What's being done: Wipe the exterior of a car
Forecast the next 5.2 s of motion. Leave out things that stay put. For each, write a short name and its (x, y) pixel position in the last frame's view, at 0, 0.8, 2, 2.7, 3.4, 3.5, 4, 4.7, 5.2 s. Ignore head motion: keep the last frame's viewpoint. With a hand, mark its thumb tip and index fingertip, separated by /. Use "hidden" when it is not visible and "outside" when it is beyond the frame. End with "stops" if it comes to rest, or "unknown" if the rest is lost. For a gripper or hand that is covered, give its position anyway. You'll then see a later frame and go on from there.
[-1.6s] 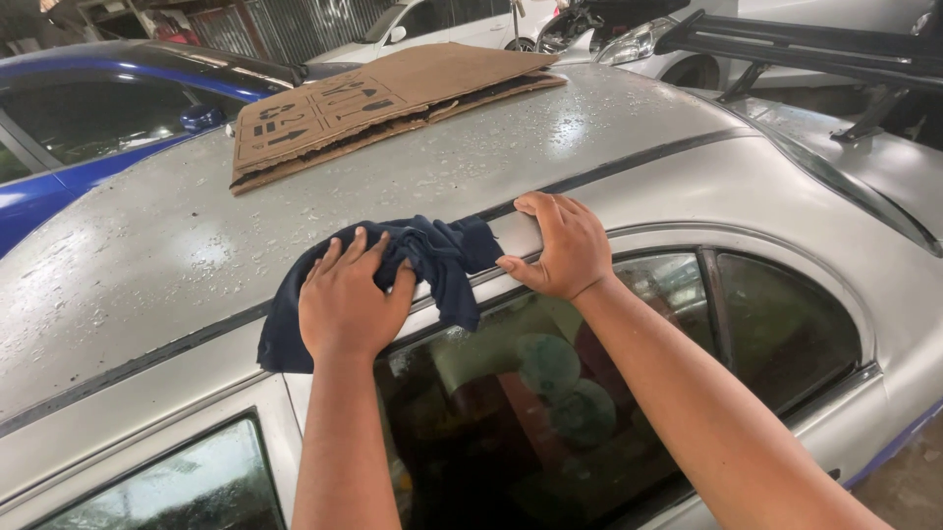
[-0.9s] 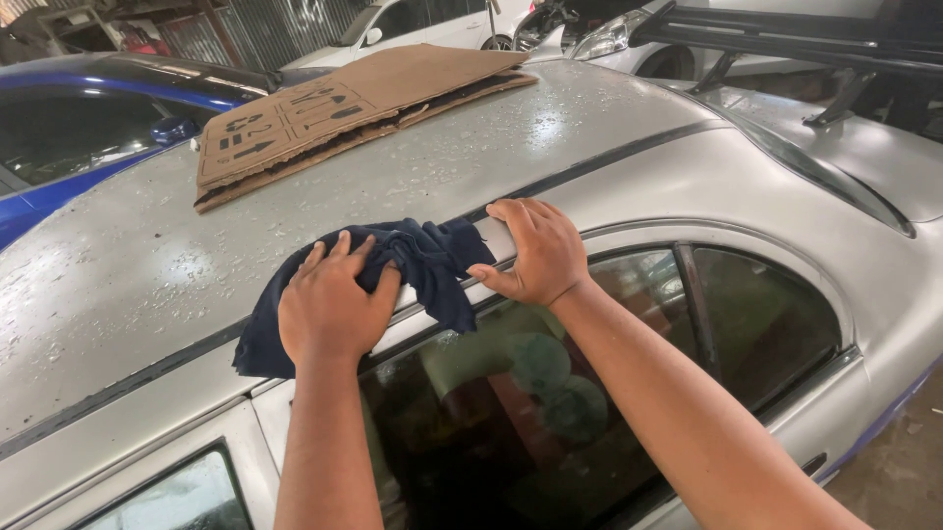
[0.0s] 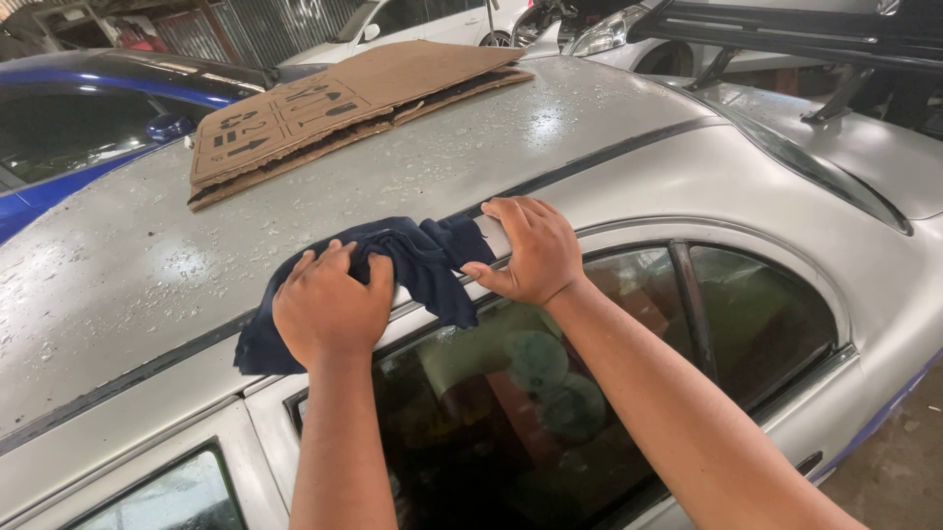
dark navy cloth: (371, 265) (378, 270) (383, 285) (628, 189) (655, 200) (647, 197) (616, 188) (624, 170) (628, 144)
left hand: (369, 260)/(352, 253) (365, 258)/(356, 294) (435, 250)/(399, 239) (698, 167)/(653, 149) (522, 204)/(501, 213) (522, 199)/(491, 207) (528, 199)/(505, 208) stops
right hand: (462, 270)/(486, 211) (466, 269)/(488, 208) (447, 280)/(434, 241) (701, 189)/(674, 141) (668, 196)/(662, 142) (656, 189)/(659, 141) (618, 169)/(612, 143) (619, 200)/(640, 168) (627, 165)/(612, 154)

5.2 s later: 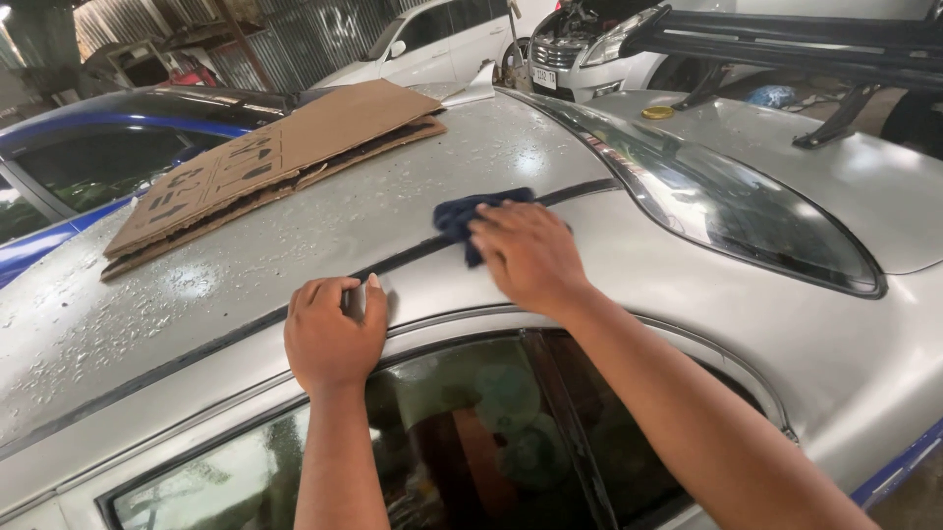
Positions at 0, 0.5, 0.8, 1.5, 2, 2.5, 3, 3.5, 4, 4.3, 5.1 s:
dark navy cloth: (483, 219) (518, 204) (515, 205) (587, 206) (572, 203) (469, 223) (476, 214) (411, 241) (402, 238) (403, 259) (404, 286)
right hand: (479, 242)/(471, 228) (503, 226)/(505, 216) (521, 217)/(516, 207) (582, 248)/(579, 216) (551, 229)/(556, 203) (461, 251)/(456, 233) (462, 239)/(462, 225) (402, 275)/(396, 259) (392, 269)/(390, 254) (397, 280)/(399, 282) (413, 278)/(390, 251)

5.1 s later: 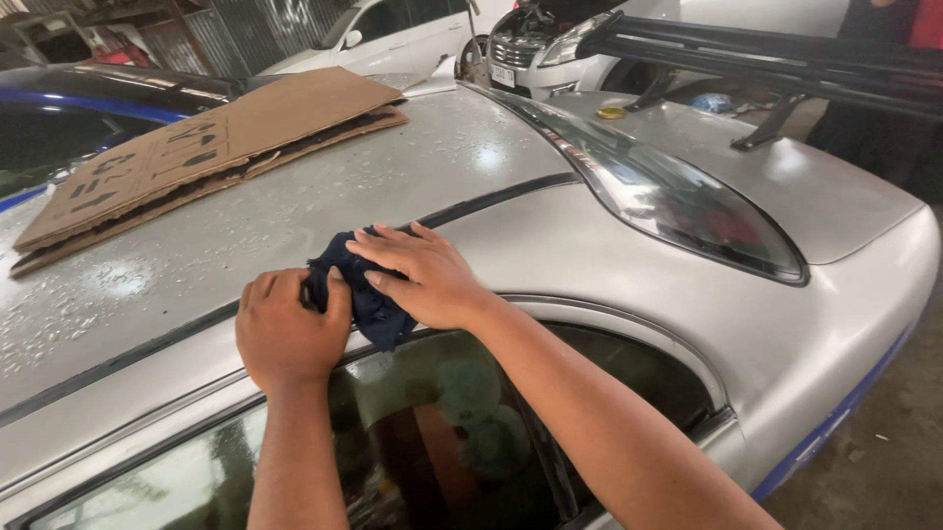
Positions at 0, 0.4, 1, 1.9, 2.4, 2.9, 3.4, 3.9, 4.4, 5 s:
dark navy cloth: (362, 280) (375, 309) (182, 401) outside (39, 445) (136, 395) (257, 327) (215, 368) outside outside
left hand: (326, 275)/(308, 282) (352, 287)/(363, 249) (119, 370)/(143, 332) outside outside outside outside outside outside outside
right hand: (372, 272)/(346, 244) (366, 314)/(348, 274) (134, 397)/(132, 356) outside outside/(26, 403) (84, 377)/(128, 354) (229, 296)/(264, 272) (213, 354)/(199, 306) outside outside

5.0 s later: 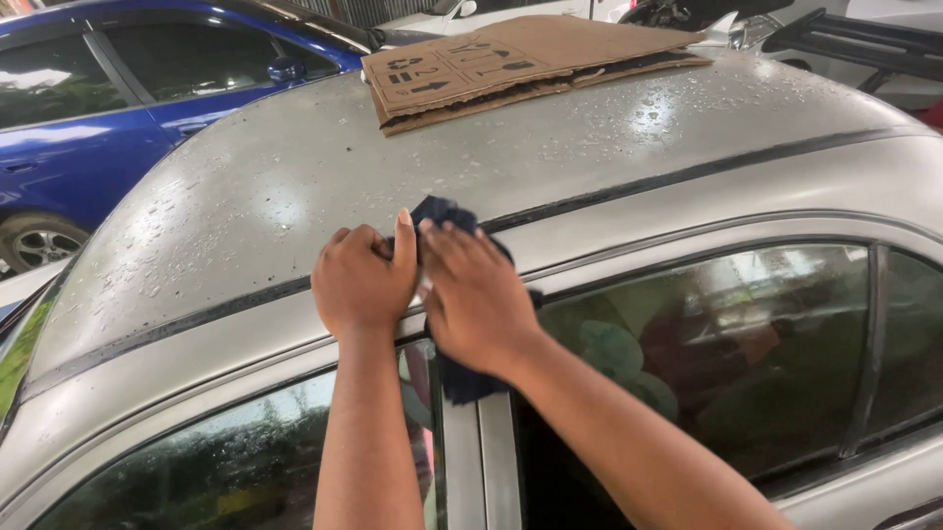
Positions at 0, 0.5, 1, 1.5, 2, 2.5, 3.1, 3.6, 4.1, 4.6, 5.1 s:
dark navy cloth: (466, 291) (451, 308) (464, 334) (456, 320) (470, 271) (498, 246) (463, 230) (470, 228) (527, 232) (535, 224) (520, 242)
left hand: (399, 216)/(388, 264) (393, 216)/(384, 266) (394, 214)/(386, 267) (387, 213)/(379, 267) stops
right hand: (422, 293)/(421, 251) (431, 330)/(431, 273) (460, 355)/(455, 306) (484, 322)/(423, 305) (456, 326)/(443, 240) (485, 273)/(493, 211) (444, 230)/(476, 196) (454, 240)/(475, 201) (521, 249)/(539, 188) (524, 226)/(559, 176) (510, 272)/(529, 209)

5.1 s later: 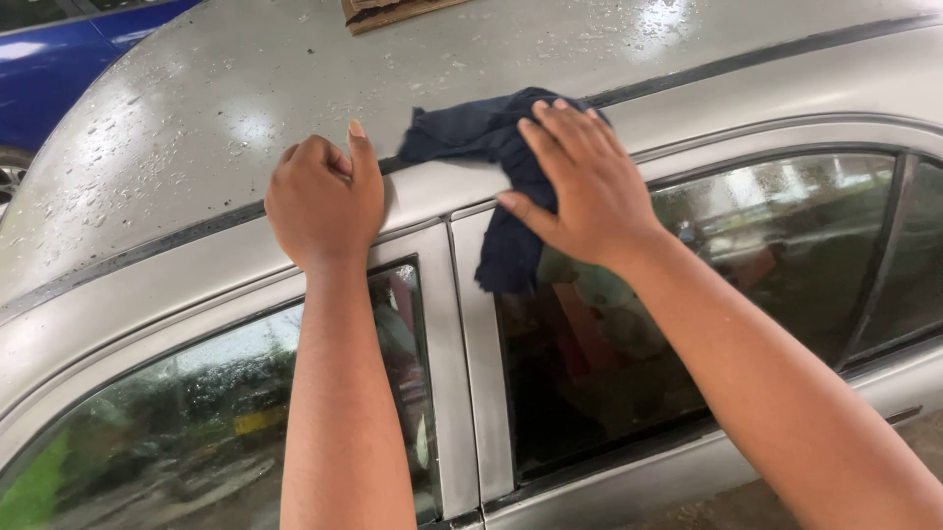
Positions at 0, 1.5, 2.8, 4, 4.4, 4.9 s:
dark navy cloth: (513, 159) (684, 81) (932, 34) outside outside outside
left hand: (352, 132)/(348, 187) (778, 85)/(700, 65) outside/(920, 32) outside outside outside
right hand: (501, 193)/(523, 121) (682, 157)/(694, 85) (927, 108)/outside outside outside outside

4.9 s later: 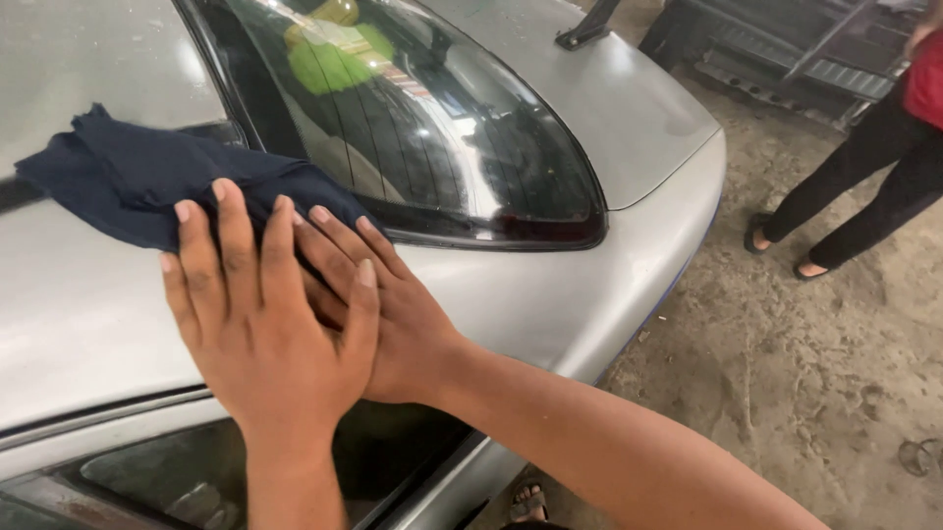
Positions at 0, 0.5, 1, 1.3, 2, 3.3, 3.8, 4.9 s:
dark navy cloth: (199, 188) (306, 269) (444, 337) (514, 323) (522, 314) (109, 216) (167, 289) (527, 339)
left hand: (362, 258)/(284, 201) (393, 294)/(310, 244) (530, 375)/(486, 346) (585, 364)/(548, 331) (577, 423)/(565, 411) (226, 151)/(115, 90) (316, 234)/(213, 199) (601, 346)/(552, 330)
right hand: (292, 337)/(278, 254) (333, 343)/(316, 284) (487, 400)/(481, 362) (539, 370)/(534, 338) (525, 356)/(517, 289) (147, 285)/(84, 175) (237, 283)/(200, 217) (544, 370)/(522, 346)

